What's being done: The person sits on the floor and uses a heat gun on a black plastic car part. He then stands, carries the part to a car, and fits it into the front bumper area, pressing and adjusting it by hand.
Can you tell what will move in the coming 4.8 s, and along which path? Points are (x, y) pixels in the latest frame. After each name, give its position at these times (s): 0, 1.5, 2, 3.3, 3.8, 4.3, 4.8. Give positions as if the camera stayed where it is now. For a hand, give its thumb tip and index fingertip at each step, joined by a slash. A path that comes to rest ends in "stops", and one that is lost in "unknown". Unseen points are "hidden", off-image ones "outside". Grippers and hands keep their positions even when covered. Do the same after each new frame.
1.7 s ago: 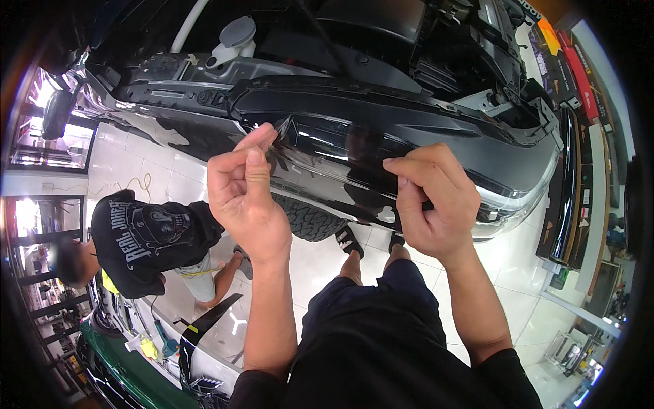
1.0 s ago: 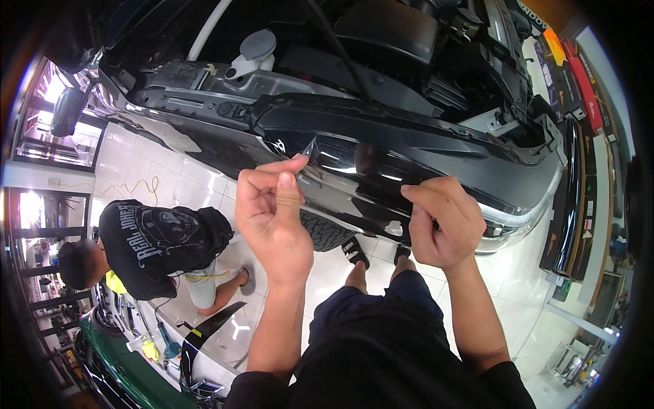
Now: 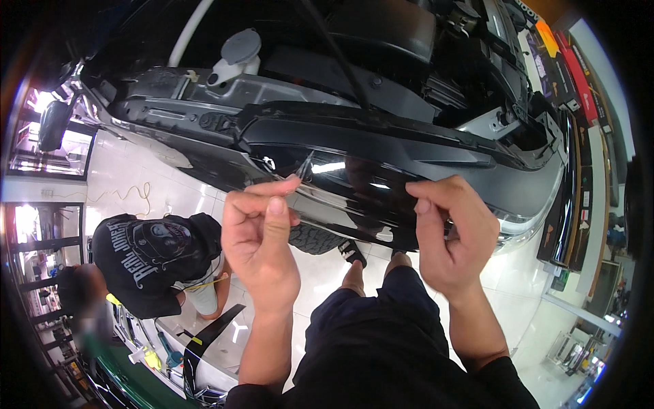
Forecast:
clear protective film: (353, 184) (312, 184) (319, 183) (323, 172) (314, 175) (319, 183) (336, 198)
left hand: (276, 198)/(275, 207) (265, 229)/(262, 228) (266, 230)/(265, 230) (289, 211)/(287, 218) (306, 213)/(305, 218) (316, 223)/(315, 230) (332, 248)/(332, 251)
right hand: (423, 204)/(409, 197) (301, 195)/(294, 231) (293, 226)/(298, 226) (302, 174)/(287, 211) (315, 179)/(295, 205) (325, 192)/(311, 217) (341, 210)/(319, 232)

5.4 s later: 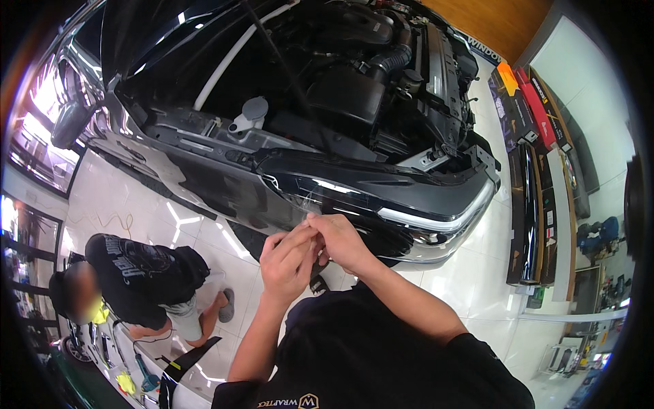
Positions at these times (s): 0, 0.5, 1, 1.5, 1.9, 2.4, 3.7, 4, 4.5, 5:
clear protective film: (312, 207) (307, 198) (321, 203) (313, 199) (316, 211) (322, 207) (315, 197) (314, 198) (302, 213) (337, 205)
left hand: (311, 246)/(313, 241) (289, 197)/(268, 216) (315, 196)/(284, 197) (313, 193)/(289, 192) (312, 207)/(290, 206) (312, 217)/(292, 216) (304, 229)/(295, 224) (302, 230)/(292, 223) (299, 192)/(268, 193) (346, 198)/(320, 190)
right hand: (311, 213)/(301, 239) (295, 218)/(299, 232) (285, 219)/(290, 229) (274, 211)/(280, 226) (275, 220)/(281, 235) (285, 235)/(290, 243) (319, 203)/(314, 225) (318, 204)/(317, 230) (314, 207)/(313, 226) (305, 203)/(301, 217)

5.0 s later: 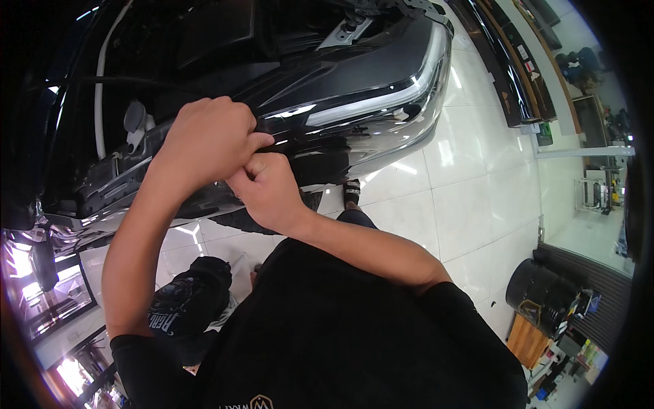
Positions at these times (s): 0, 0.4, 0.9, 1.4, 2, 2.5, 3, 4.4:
clear protective film: (261, 146) (266, 149) (273, 146) (240, 175) (239, 172) (226, 171) (232, 158) (263, 134)
left hand: (265, 133)/(233, 143) (257, 145)/(235, 159) (260, 156)/(239, 172) (247, 139)/(221, 157) (250, 136)/(225, 152) (241, 135)/(221, 153) (226, 138)/(205, 157) (259, 175)/(247, 178)
right hand: (224, 169)/(233, 184) (230, 178)/(242, 189) (241, 190)/(250, 193) (274, 164)/(288, 178) (285, 156)/(287, 146) (234, 199)/(256, 129) (232, 192)/(265, 122) (261, 139)/(280, 162)

